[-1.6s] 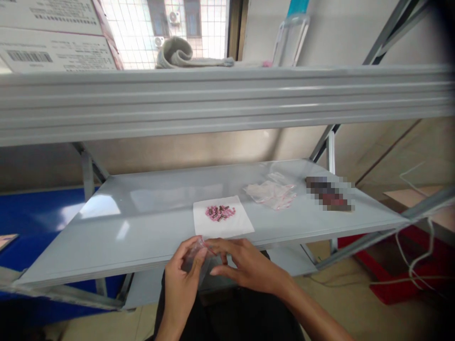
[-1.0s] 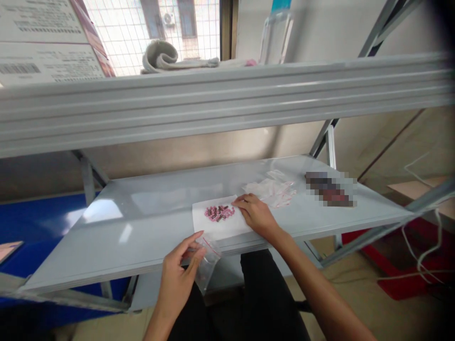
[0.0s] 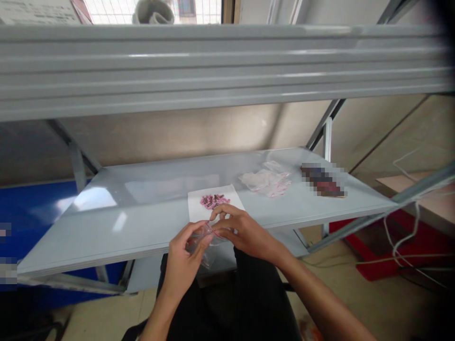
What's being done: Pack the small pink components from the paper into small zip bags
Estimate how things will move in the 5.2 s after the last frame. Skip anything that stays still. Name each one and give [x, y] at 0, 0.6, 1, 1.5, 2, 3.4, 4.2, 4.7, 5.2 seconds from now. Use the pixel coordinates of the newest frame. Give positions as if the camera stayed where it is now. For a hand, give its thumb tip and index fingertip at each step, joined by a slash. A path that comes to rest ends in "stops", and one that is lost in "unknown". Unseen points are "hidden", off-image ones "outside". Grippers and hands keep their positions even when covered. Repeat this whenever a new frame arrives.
small clear zip bag: [204, 244] [204, 253] [200, 248] [212, 252] [209, 248] [211, 253] [210, 253] [208, 249] [215, 253]
left hand: [210, 236]/[209, 226] [206, 238]/[203, 232] [201, 236]/[198, 223] [215, 241]/[211, 231] [206, 236]/[201, 230] [211, 240]/[208, 231] [211, 238]/[209, 231] [206, 235]/[203, 230] [214, 242]/[214, 235]
right hand: [214, 233]/[208, 236] [221, 212]/[217, 218] [232, 200]/[229, 202] [213, 239]/[207, 242] [231, 202]/[226, 200] [227, 205]/[226, 204] [227, 206]/[218, 206] [226, 204]/[224, 206] [214, 232]/[217, 238]

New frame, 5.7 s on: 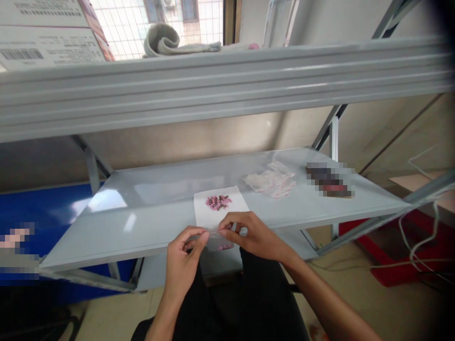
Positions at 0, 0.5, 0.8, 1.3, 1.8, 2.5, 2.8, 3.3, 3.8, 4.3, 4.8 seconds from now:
small clear zip bag: [218, 242] [219, 257] [221, 265] [221, 267] [220, 264] [220, 266] [219, 265] [216, 266] [210, 260] [207, 259] [212, 259]
left hand: [208, 235]/[209, 238] [207, 246]/[207, 251] [205, 250]/[206, 251] [207, 250]/[209, 252] [208, 251]/[210, 254] [208, 251]/[209, 253] [208, 250]/[208, 255] [209, 248]/[208, 252] [207, 248]/[207, 251] [204, 247]/[204, 251] [205, 249]/[202, 252]
right hand: [221, 235]/[218, 236] [211, 249]/[212, 254] [210, 251]/[210, 253] [212, 250]/[211, 255] [212, 251]/[212, 255] [213, 251]/[213, 253] [213, 250]/[214, 255] [213, 249]/[214, 254] [212, 247]/[214, 254] stops

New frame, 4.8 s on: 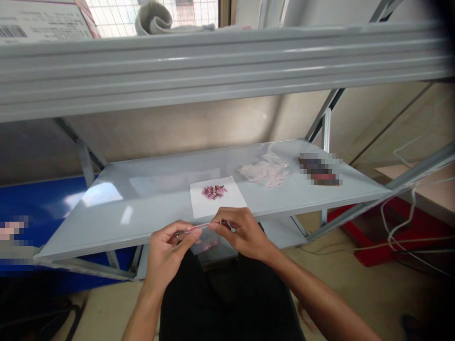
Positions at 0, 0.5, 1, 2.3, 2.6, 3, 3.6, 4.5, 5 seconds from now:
small clear zip bag: [207, 239] [214, 223] [185, 204] [151, 206] stops
small clear zip bag: hidden hidden hidden [206, 236] [200, 239] [194, 235] [192, 238] [195, 229] [201, 230]
left hand: [201, 231]/[198, 234] [210, 231]/[216, 225] [177, 217]/[181, 216] [196, 227]/[197, 232] [207, 241]/[206, 223] [200, 230]/[200, 237] [192, 227]/[189, 210] [197, 223]/[193, 208] [206, 227]/[203, 211]
right hand: [209, 227]/[212, 236] [223, 201]/[225, 218] [234, 187]/[230, 191] [211, 229]/[212, 212] [208, 228]/[206, 222] [218, 198]/[217, 200] [223, 186]/[222, 188] [213, 193]/[214, 193] [205, 218]/[201, 223]

